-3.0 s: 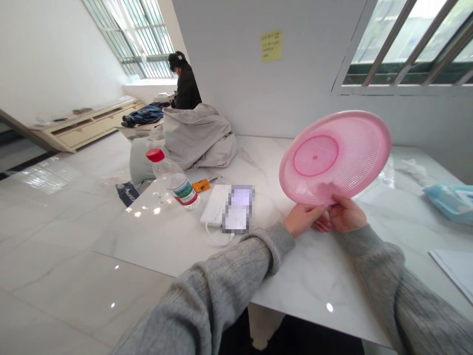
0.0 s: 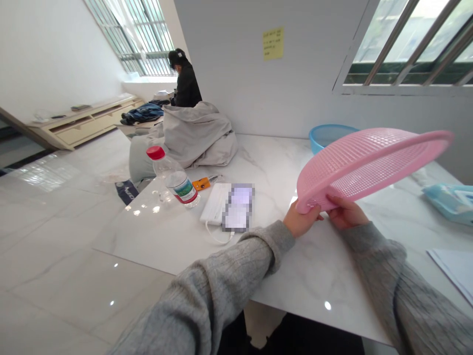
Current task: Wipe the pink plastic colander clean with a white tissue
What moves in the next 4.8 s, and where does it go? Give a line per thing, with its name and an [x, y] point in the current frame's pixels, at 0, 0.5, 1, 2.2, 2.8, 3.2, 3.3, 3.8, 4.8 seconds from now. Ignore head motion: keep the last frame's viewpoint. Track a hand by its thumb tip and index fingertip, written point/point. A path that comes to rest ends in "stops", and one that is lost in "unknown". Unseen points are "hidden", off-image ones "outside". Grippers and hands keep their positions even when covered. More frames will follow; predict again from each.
pink plastic colander: [370, 167] [376, 176] [372, 169] [383, 171] [376, 172] [381, 176] [381, 173] [374, 170] [383, 176]
left hand: [322, 206]/[322, 210] [316, 209]/[316, 201] [319, 208]/[316, 196] [318, 204]/[316, 193] [314, 205]/[314, 198] [313, 204]/[313, 193] [312, 205]/[312, 194] [315, 204]/[314, 195] [319, 204]/[315, 192]
right hand: [325, 195]/[321, 185] [349, 186]/[361, 181] [336, 187]/[343, 180] [343, 187]/[349, 179] [340, 188]/[345, 180] [351, 186]/[365, 180] [347, 186]/[358, 178] [341, 188]/[346, 178] [356, 186]/[369, 178]

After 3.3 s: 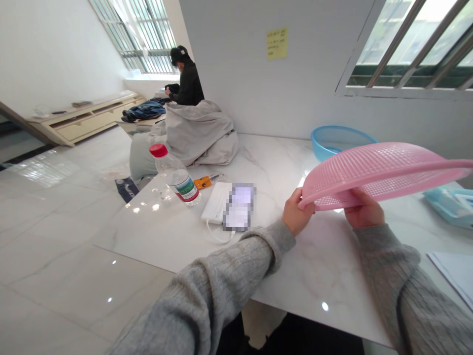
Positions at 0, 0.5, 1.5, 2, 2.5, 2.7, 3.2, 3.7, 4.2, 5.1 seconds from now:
pink plastic colander: [384, 175] [377, 171] [386, 178] [388, 177] [373, 180] [372, 179] [377, 169] [380, 177] [365, 170] [378, 173]
left hand: [314, 205]/[314, 194] [317, 204]/[316, 196] [321, 204]/[317, 192] [327, 206]/[322, 192] [311, 204]/[311, 191] [312, 203]/[310, 189] [324, 209]/[319, 188] [315, 208]/[314, 188] [319, 209]/[313, 189] [327, 212]/[318, 190]
right hand: [349, 187]/[360, 179] [343, 189]/[348, 179] [358, 187]/[372, 180] unknown

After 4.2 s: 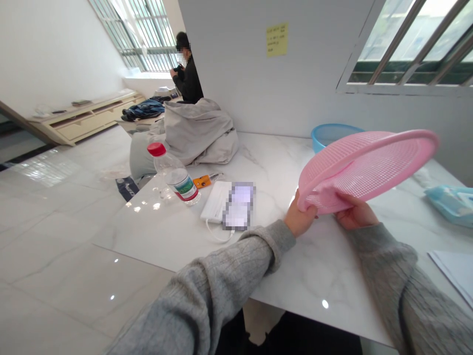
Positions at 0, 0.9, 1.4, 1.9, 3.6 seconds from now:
pink plastic colander: [366, 169] [379, 171] [371, 169] [366, 169] [379, 169]
right hand: [336, 190]/[337, 180] [349, 188]/[356, 178] [346, 188]/[349, 177] [345, 191]/[349, 180] [359, 185]/[367, 182]

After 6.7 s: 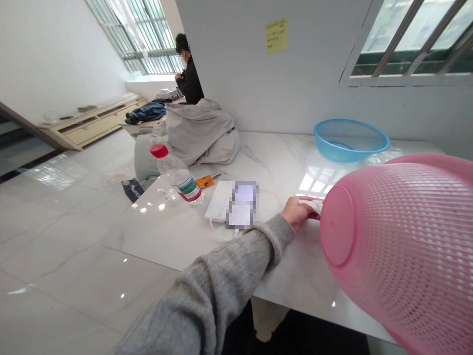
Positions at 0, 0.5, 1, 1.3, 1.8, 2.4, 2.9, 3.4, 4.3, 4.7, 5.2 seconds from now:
pink plastic colander: hidden hidden [362, 171] [370, 161] [383, 161] [376, 165] [374, 167] [383, 162] [372, 160] [366, 160] [386, 155]
left hand: [323, 210]/[323, 204] [318, 198]/[324, 195] [320, 192]/[327, 193] [306, 183]/[331, 190] [323, 193]/[335, 186] [327, 201]/[318, 189] [324, 203]/[320, 193] [329, 195]/[326, 199] [333, 204]/[330, 203] [320, 197]/[320, 201] [338, 202]/[331, 193]

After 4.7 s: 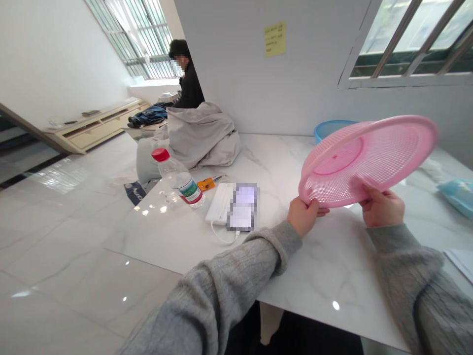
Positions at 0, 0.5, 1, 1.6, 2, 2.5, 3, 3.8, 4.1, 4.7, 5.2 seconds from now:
pink plastic colander: [367, 161] [387, 157] [378, 165] [368, 161] [367, 162] [366, 160] [372, 160] [367, 161] [370, 161] [388, 165] [364, 159]
left hand: [321, 199]/[320, 202] [339, 204]/[331, 195] [324, 201]/[320, 191] [320, 201]/[314, 189] [320, 200]/[315, 188] [326, 196]/[325, 195] [324, 200]/[323, 193] [321, 199]/[319, 194] [322, 199]/[316, 192] [327, 194]/[325, 192] [317, 196]/[314, 188]
right hand: [359, 185]/[367, 182] [359, 183]/[368, 181] [351, 183]/[361, 182] [365, 181]/[372, 180] [363, 182]/[368, 181] [337, 187]/[343, 186] [340, 190]/[348, 182] [350, 188]/[357, 182] [355, 185]/[363, 180] [339, 188]/[345, 184] [345, 185]/[354, 184]

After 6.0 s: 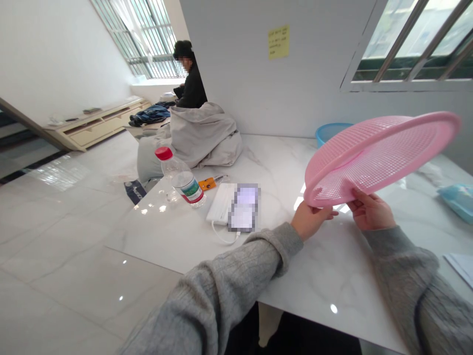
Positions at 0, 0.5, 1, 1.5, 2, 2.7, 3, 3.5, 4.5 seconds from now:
pink plastic colander: [377, 157] [367, 156] [378, 161] [391, 156] [378, 155] [355, 152] [354, 152] [348, 156] [343, 150]
left hand: [339, 204]/[331, 196] [330, 202]/[330, 203] [329, 202]/[330, 210] [345, 211]/[334, 209] [348, 219]/[345, 221] [334, 210]/[335, 211] [330, 209]/[334, 212] [332, 206]/[331, 211] [324, 207]/[329, 210]
right hand: [350, 186]/[356, 184] [343, 189]/[348, 187] [365, 184]/[373, 181] [361, 186]/[365, 180] [341, 191]/[343, 193] [341, 191]/[343, 188] [349, 187]/[347, 186] [358, 189]/[355, 184] [338, 190]/[336, 190]

